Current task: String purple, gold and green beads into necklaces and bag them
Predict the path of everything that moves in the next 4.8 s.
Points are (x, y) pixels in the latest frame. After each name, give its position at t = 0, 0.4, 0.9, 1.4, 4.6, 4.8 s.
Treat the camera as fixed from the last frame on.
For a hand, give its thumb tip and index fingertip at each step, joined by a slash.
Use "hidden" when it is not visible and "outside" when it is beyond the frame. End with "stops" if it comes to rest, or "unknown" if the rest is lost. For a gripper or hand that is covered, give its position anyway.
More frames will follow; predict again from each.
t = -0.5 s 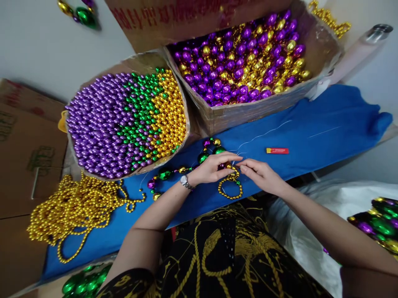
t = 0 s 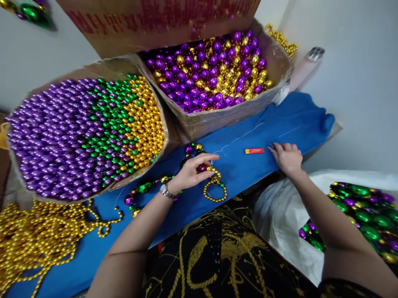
red lighter: (254, 151) (249, 149) (223, 164) (220, 158) (243, 161) (243, 161)
metal thread snips: (272, 147) (280, 154) stops
long white thread: (243, 135) (243, 135) (243, 135) (243, 135) (279, 193) (256, 191)
left hand: (215, 174)/(219, 159) (212, 173)/(215, 156) (210, 173)/(215, 155) (210, 174)/(213, 154) (238, 233)/(240, 237) (242, 228)/(243, 230)
right hand: (270, 149)/(273, 144) (251, 151)/(248, 147) (227, 160)/(219, 161) (211, 160)/(220, 164) unknown

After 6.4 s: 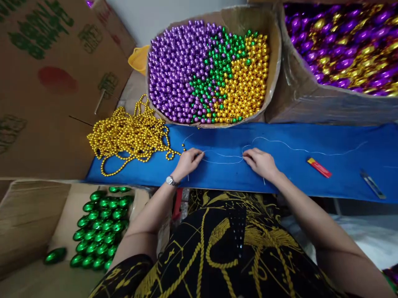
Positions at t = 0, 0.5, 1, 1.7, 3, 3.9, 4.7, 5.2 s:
long white thread: (255, 141) (251, 140) (251, 140) (251, 139) (258, 141) (257, 140) (260, 139) (275, 143)
left hand: (203, 154)/(204, 156) (197, 131)/(195, 130) (201, 150)/(201, 149) (205, 135)/(205, 134) (230, 150)/(228, 151) (230, 153)/(229, 155) (231, 155)/(231, 155) (231, 151)/(230, 155)
right hand: (243, 157)/(242, 156) (237, 157)/(239, 158) (244, 159)/(241, 159) (241, 161)/(236, 162) (239, 163)/(233, 160) (236, 158)/(238, 153) (233, 155)/(229, 151) (244, 139)/(241, 143)

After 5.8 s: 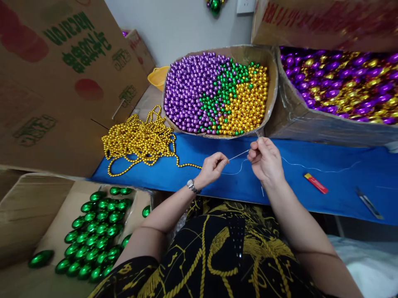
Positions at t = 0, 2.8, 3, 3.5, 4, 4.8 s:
long gold bead strand: (139, 140) (176, 153) (192, 156) (168, 148) (152, 146) (145, 146)
short gold bead strand: hidden (281, 169) (244, 179) (228, 186) (228, 188) (241, 169)
left hand: (228, 161)/(228, 165) (242, 177)/(241, 177) (207, 181)/(209, 179) (189, 182)/(188, 181) (187, 183)/(187, 183) (198, 169)/(199, 169)
right hand: (256, 138)/(258, 143) (311, 167)/(313, 166) (280, 178)/(280, 179) (265, 190)/(267, 193) (265, 191)/(268, 193) (279, 167)/(283, 167)

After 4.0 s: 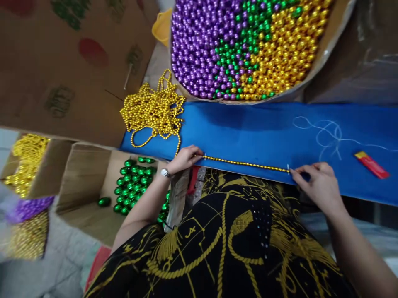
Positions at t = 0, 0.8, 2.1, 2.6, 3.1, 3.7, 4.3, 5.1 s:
metal thread snips: outside outside outside outside outside (260, 115) stops
long white thread: (326, 135) (326, 135) (303, 122) (291, 115) (295, 117) (316, 115) (328, 113) (323, 125)
short gold bead strand: (246, 164) (264, 143) (280, 113) outside outside stops
left hand: (201, 156)/(201, 156) (213, 142)/(214, 142) (155, 110)/(152, 111) (166, 105)/(163, 107) (175, 106)/(172, 109) (170, 101)/(168, 105) (174, 92)/(171, 96) (186, 97)/(184, 101)
right hand: (291, 170)/(293, 171) (316, 141)/(322, 142) (253, 126)/(253, 126) (386, 127)/(389, 117) outside (258, 121)/(258, 112) (256, 119)/(258, 116) (257, 122)/(258, 118)

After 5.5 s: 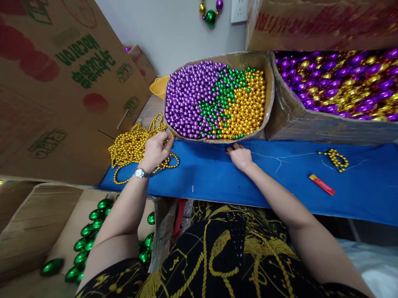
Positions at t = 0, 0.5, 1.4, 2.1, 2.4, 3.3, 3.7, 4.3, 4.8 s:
metal thread snips: (230, 149) (249, 152) (277, 160) (345, 217) outside outside (397, 215) outside outside
long white thread: (274, 157) (280, 159) (301, 157) (320, 186) (326, 218) (366, 233) (357, 203) (334, 176) (331, 175)
left hand: (172, 140)/(171, 144) (192, 150)/(190, 149) (265, 151)/(264, 151) (320, 191)/(311, 198) (328, 214)/(321, 215) (367, 230)/(360, 232) (362, 204)/(351, 206) (345, 176)/(330, 177) (334, 176)/(323, 176)
right hand: (227, 153)/(227, 152) (246, 155)/(248, 152) (267, 161)/(266, 156) (303, 210)/(297, 210) (381, 256)/(362, 252) (372, 241)/(363, 237) (366, 211)/(363, 206) outside/(396, 189) (349, 191)/(334, 185)

